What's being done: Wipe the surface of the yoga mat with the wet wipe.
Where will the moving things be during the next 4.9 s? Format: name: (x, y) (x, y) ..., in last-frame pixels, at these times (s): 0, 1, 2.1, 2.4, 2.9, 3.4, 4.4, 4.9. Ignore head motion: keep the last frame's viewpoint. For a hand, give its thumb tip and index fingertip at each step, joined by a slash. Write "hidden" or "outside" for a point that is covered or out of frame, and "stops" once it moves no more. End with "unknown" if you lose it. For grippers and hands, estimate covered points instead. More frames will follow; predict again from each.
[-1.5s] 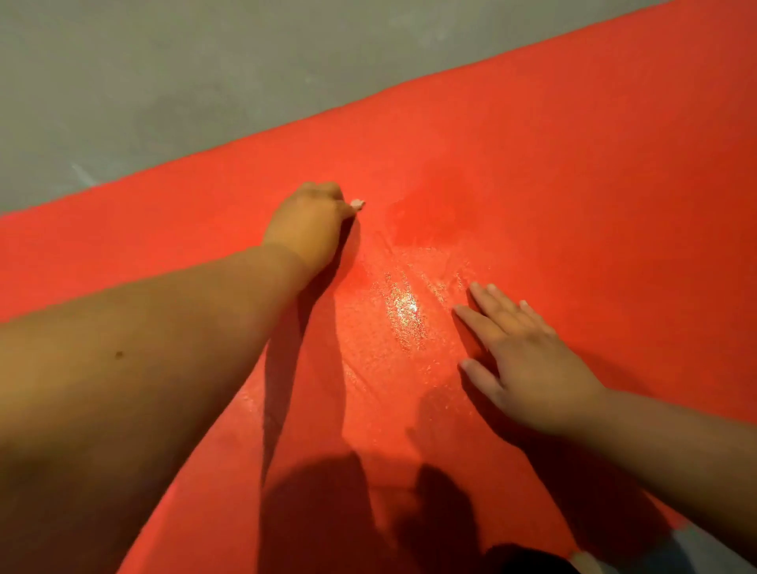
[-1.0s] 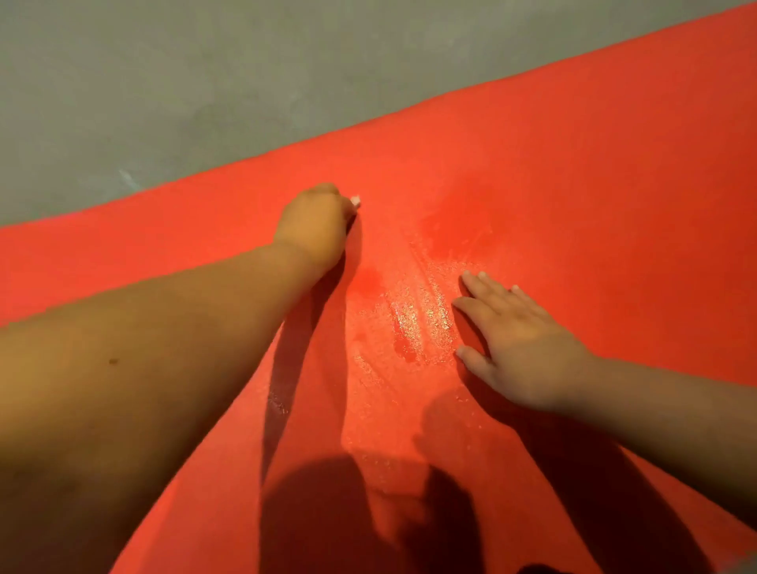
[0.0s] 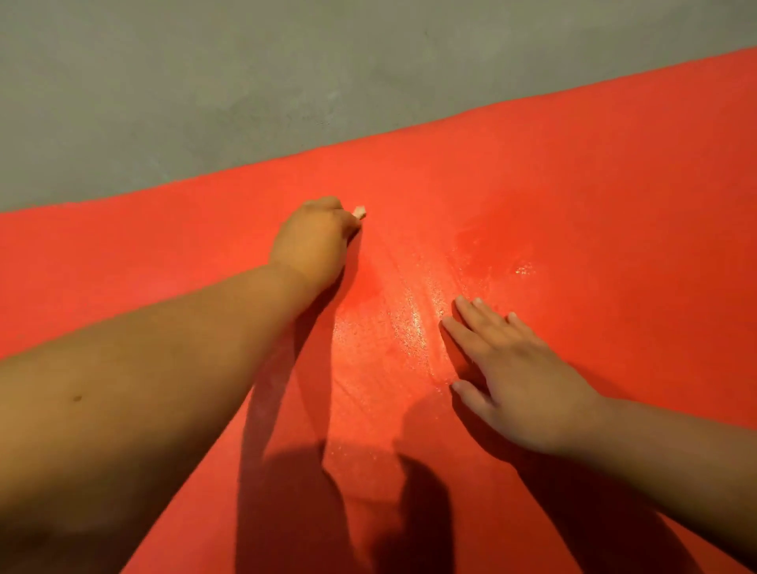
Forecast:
white wet wipe: (358, 213) (360, 239) (349, 362) (310, 261) (295, 281) (355, 443) (360, 444) (335, 348)
left hand: (355, 227)/(357, 229) (344, 242)/(339, 250) (330, 365)/(332, 374) (292, 264)/(294, 270) (276, 287)/(276, 295) (353, 442)/(358, 456) (357, 411)/(351, 416) (328, 352)/(333, 344)
right hand: (452, 381)/(441, 316) (440, 410)/(439, 290) (428, 414)/(391, 267) (429, 415)/(389, 267) (433, 413)/(392, 268) (362, 452)/(358, 452) (356, 461)/(375, 467) (381, 327)/(387, 337)

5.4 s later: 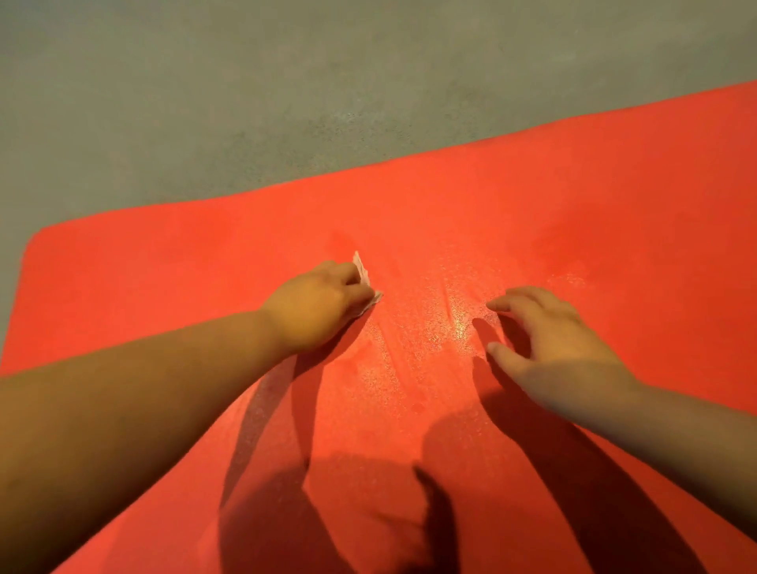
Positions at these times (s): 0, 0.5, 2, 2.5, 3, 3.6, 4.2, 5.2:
white wet wipe: (365, 286) (349, 292) (510, 312) (577, 323) (494, 311) (406, 297) (471, 209) (421, 180)
left hand: (371, 302)/(363, 301) (358, 313)/(358, 302) (493, 325)/(496, 328) (564, 326)/(569, 327) (459, 316)/(465, 281) (306, 295)/(277, 223) (308, 296)/(280, 220) (286, 310)/(276, 223)
right hand: (488, 338)/(485, 304) (526, 384)/(541, 306) (584, 378)/(602, 297) (583, 377)/(615, 290) (486, 312)/(477, 292) (415, 294)/(409, 294) (482, 207)/(473, 208) (434, 182)/(430, 184)

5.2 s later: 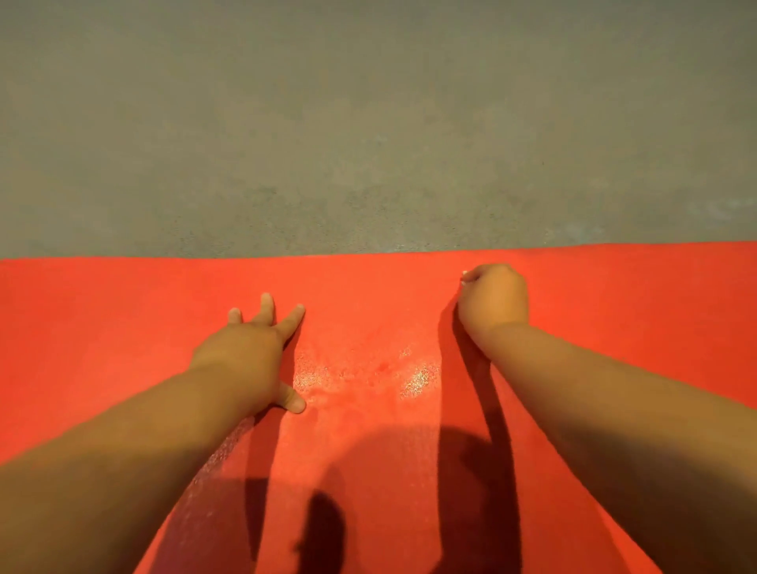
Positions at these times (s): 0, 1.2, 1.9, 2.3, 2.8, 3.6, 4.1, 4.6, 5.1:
white wet wipe: (464, 278) (353, 273) (548, 270) (541, 295) (533, 368) outside outside outside outside
left hand: (302, 411)/(303, 300) (330, 403)/(324, 281) (378, 401)/(392, 280) (379, 398)/(393, 280) (369, 441)/(359, 371) outside outside outside outside
right hand: (479, 285)/(471, 283) (366, 290)/(357, 291) (560, 274)/(548, 272) (551, 300)/(535, 299) (542, 367)/(531, 364) outside outside outside outside

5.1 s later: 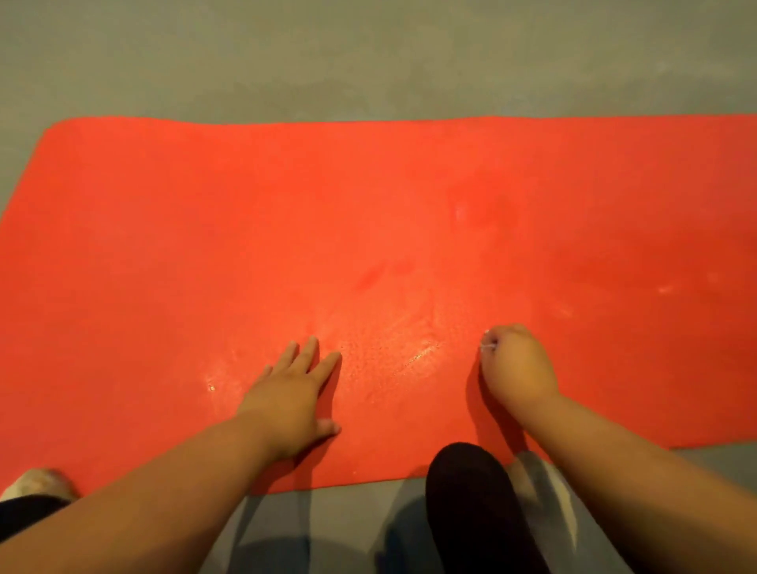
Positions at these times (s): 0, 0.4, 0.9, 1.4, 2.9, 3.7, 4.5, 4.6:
white wet wipe: (487, 343) (559, 376) (575, 407) (513, 438) (541, 410) (515, 411) (499, 311) (526, 394)
left hand: (342, 426)/(337, 343) (376, 419)/(350, 344) (422, 445)/(423, 353) (390, 434)/(423, 353) (512, 462)/(520, 412) (526, 410)/(502, 415) (505, 310)/(492, 314) (527, 410)/(529, 402)
right hand: (495, 342)/(490, 343) (565, 377)/(563, 381) (589, 412)/(582, 414) (521, 438)/(512, 430) (588, 438)/(576, 412) (598, 408)/(596, 373) (612, 408)/(607, 365) (607, 409)/(603, 368)

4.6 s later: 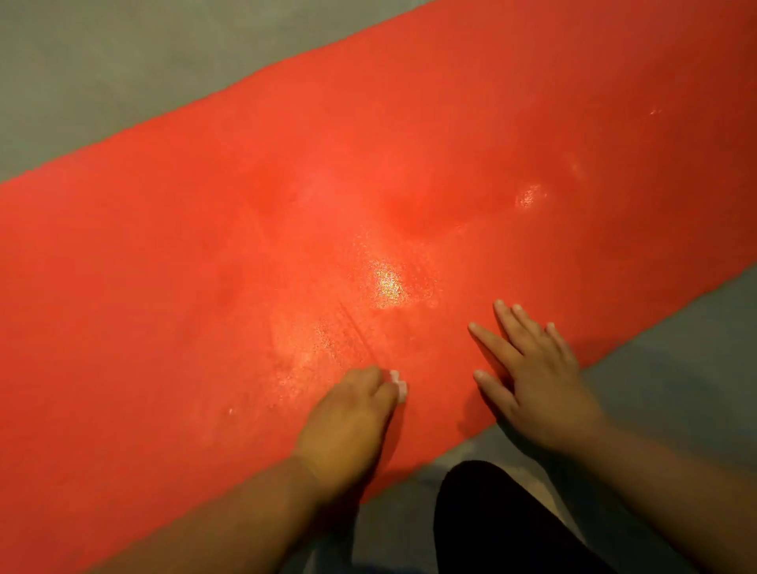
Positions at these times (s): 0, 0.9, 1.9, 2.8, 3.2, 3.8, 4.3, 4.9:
white wet wipe: (399, 386) (438, 328) (460, 334) (429, 323) (360, 305) (339, 414) (347, 346) (471, 392)
left hand: (397, 410)/(397, 400) (440, 330)/(429, 339) (460, 347)/(456, 341) (423, 326)/(416, 332) (349, 302)/(346, 305) (340, 435)/(335, 435) (334, 341)/(335, 343) (474, 400)/(467, 395)
right hand: (479, 372)/(472, 320) (508, 344)/(505, 295) (517, 353)/(510, 300) (538, 354)/(536, 307) (501, 369)/(487, 319) (451, 366)/(435, 325) (502, 350)/(497, 305) (558, 298)/(553, 268)

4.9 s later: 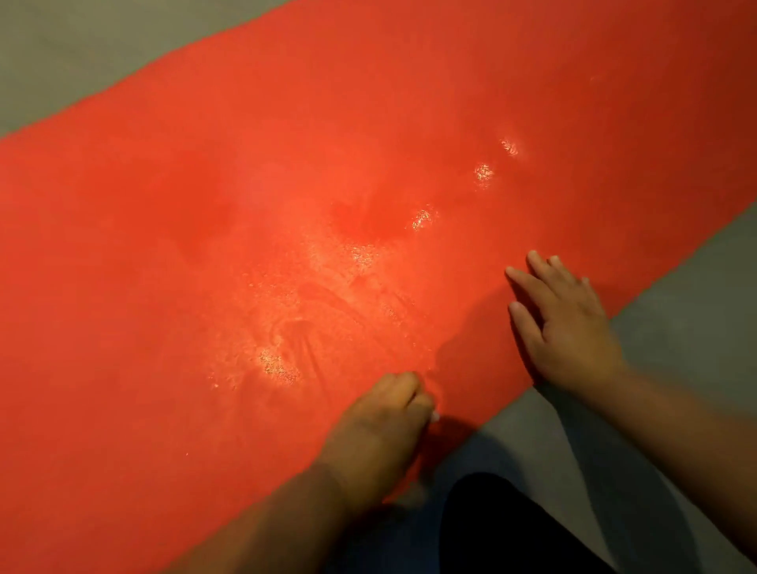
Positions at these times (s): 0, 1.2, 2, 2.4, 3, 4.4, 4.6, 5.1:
white wet wipe: (434, 415) (465, 373) (385, 234) (332, 204) (362, 201) (303, 356) (318, 339) (326, 317)
left hand: (436, 426)/(429, 422) (403, 349)/(415, 331) (228, 348)/(209, 279) (191, 351)/(176, 252) (195, 351)/(179, 253) (188, 349)/(178, 258) (189, 352)/(180, 263) (187, 349)/(189, 285)
right hand: (515, 304)/(508, 270) (475, 371)/(463, 368) (397, 229)/(393, 232) (337, 203)/(342, 202) (374, 201)/(372, 201) (308, 349)/(314, 344) (318, 335)/(333, 326) (343, 311)/(337, 301)

